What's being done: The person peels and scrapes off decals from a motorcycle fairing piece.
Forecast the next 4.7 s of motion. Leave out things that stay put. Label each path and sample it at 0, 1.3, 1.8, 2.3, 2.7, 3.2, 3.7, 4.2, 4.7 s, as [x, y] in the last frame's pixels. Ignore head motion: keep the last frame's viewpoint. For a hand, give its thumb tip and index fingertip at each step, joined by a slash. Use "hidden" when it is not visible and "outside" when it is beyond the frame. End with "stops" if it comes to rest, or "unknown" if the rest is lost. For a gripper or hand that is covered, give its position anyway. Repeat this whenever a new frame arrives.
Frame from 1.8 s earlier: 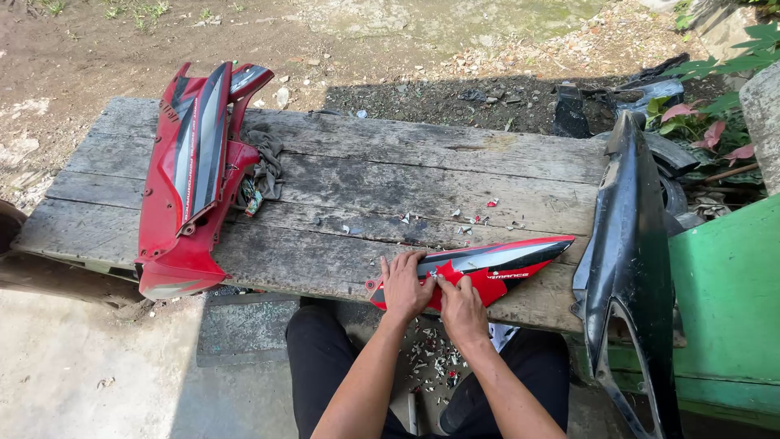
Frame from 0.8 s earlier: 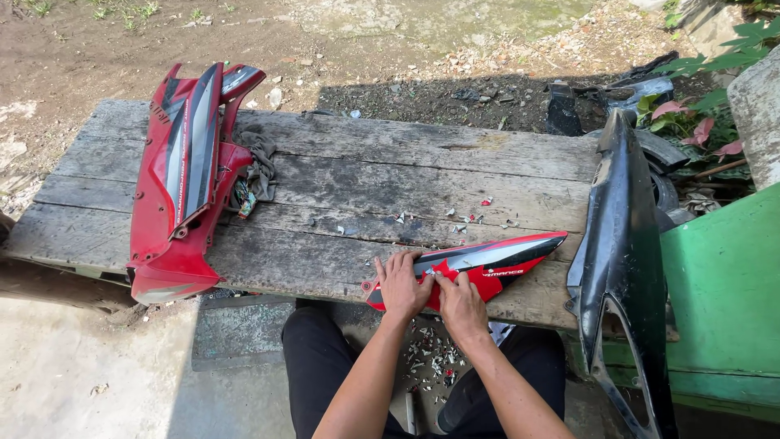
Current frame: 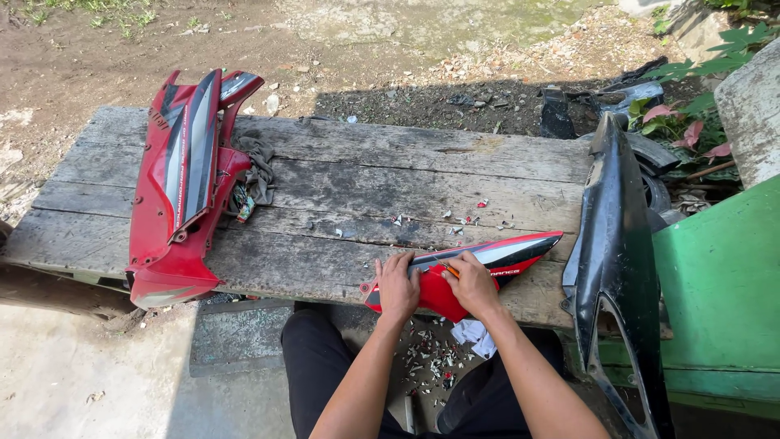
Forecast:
thin orange-handled scraper knife: [452, 271] hidden [458, 277] [462, 290] [443, 279] stops
left hand: [418, 271]/[413, 254] [429, 293]/[422, 260] [430, 292]/[416, 257] [435, 291]/[417, 264] [436, 285]/[421, 261] stops
right hand: [445, 274]/[440, 265] [431, 256]/[432, 258] [440, 247]/[439, 246] [453, 300]/[451, 281] [454, 293]/[445, 278] [455, 292]/[445, 287] [450, 296]/[442, 284] [453, 295]/[443, 286] [447, 298]/[441, 284]

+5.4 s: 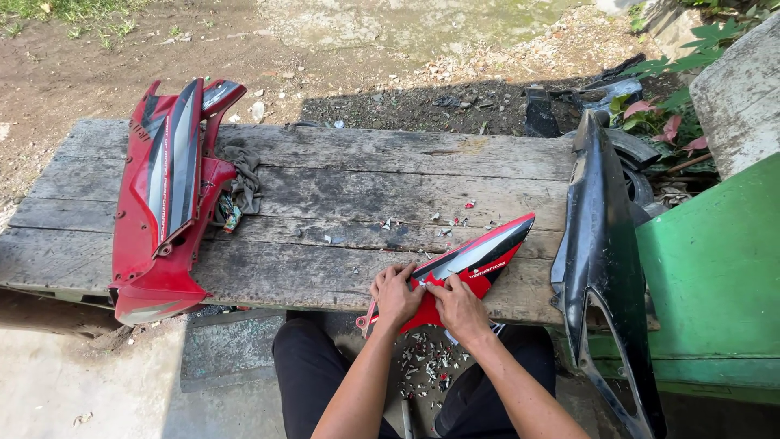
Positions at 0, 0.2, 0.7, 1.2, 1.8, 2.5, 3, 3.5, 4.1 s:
right hand: [438, 298]/[431, 291] [436, 299]/[428, 290] [439, 300]/[428, 293] [434, 298]/[425, 288] [437, 297]/[426, 292] [431, 297]/[422, 285] [428, 292]/[424, 285] [426, 286]/[424, 269] [425, 279]/[423, 276]

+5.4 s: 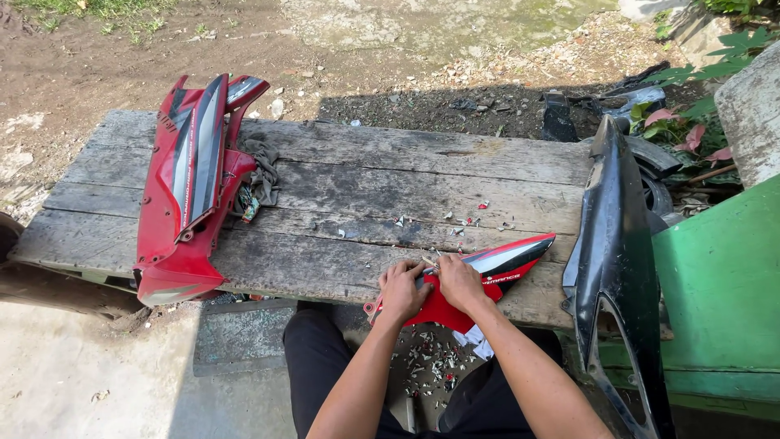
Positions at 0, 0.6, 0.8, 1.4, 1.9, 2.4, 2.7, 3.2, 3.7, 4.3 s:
left hand: [429, 287]/[426, 266] [428, 287]/[423, 265] [429, 288]/[425, 266] [430, 289]/[425, 269] [429, 287]/[425, 268] [425, 275]/[422, 274] [426, 271]/[423, 271] [425, 280]/[425, 264] [423, 269]/[423, 269] [424, 263]/[419, 266]

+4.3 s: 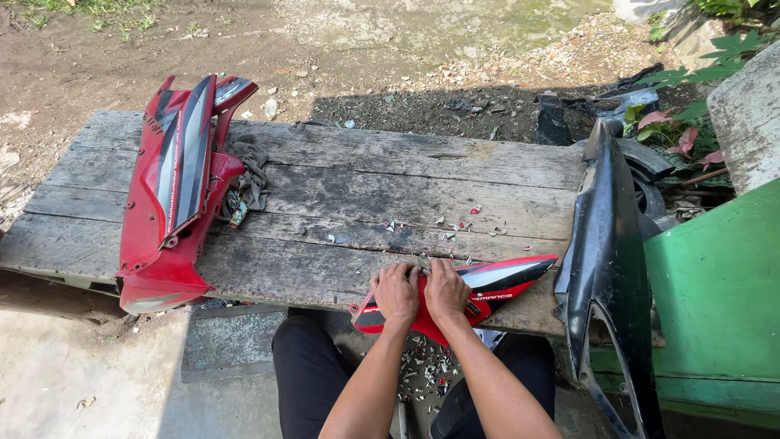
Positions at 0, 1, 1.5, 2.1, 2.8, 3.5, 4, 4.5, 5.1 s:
small red fairing panel with striped decal: [452, 294] [453, 293] [454, 292] [454, 293] [449, 293] [449, 296] [451, 298] [453, 286] [413, 285]
thin orange-handled scraper knife: hidden hidden hidden [478, 290] [465, 298] [449, 306] [496, 300] [480, 303] [421, 322]
left hand: [419, 267]/[414, 270] [425, 297]/[420, 269] [425, 297]/[420, 271] [427, 297]/[420, 271] [417, 293]/[404, 273] [412, 284]/[395, 264] [420, 302]/[406, 262] [416, 286]/[394, 241] [432, 279]/[425, 248]
right hand: [431, 275]/[430, 266] [433, 272]/[444, 261] [435, 266]/[440, 265] [461, 261]/[462, 258] [463, 290]/[451, 280] [444, 309]/[438, 311] [444, 279]/[440, 266] [444, 263]/[436, 258] [434, 282]/[439, 272]

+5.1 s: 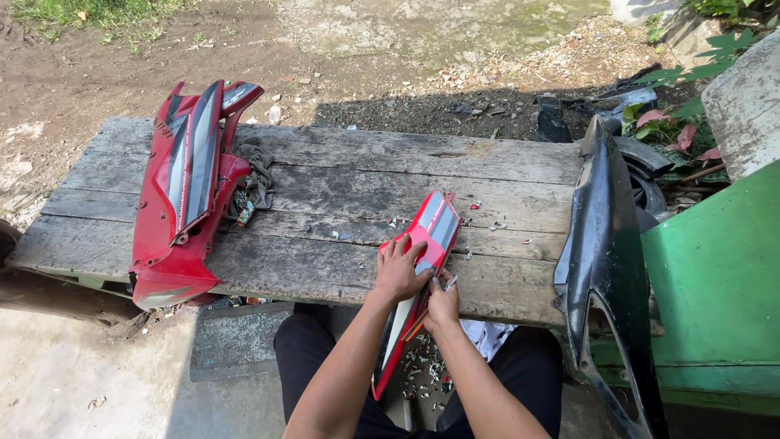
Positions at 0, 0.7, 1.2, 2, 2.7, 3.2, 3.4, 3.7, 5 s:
small red fairing panel with striped decal: [413, 280] [391, 276] stops
thin orange-handled scraper knife: [422, 317] hidden hidden [450, 284] [448, 282] stops
left hand: [432, 273]/[425, 244] [426, 296]/[424, 244] [432, 283]/[435, 242] [438, 286]/[436, 242] [442, 283]/[434, 242] stops
right hand: [434, 277]/[439, 268] [455, 299]/[460, 275] [464, 286]/[455, 266] [460, 295]/[450, 286] [461, 296]/[449, 284] stops

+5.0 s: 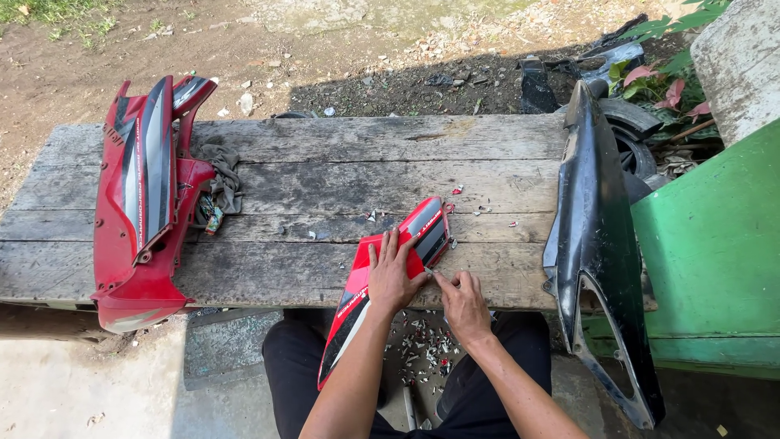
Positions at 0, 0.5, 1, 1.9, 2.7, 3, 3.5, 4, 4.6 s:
thin orange-handled scraper knife: [433, 273] [432, 274] [433, 274] hidden hidden hidden [437, 272] [431, 261] [450, 241]
right hand: [447, 291]/[436, 275] [446, 290]/[434, 274] [445, 294]/[435, 274] [441, 294]/[432, 276] [441, 293]/[432, 275] [439, 294]/[431, 276] [450, 285]/[437, 272] [429, 270]/[432, 257] [450, 261]/[446, 256]

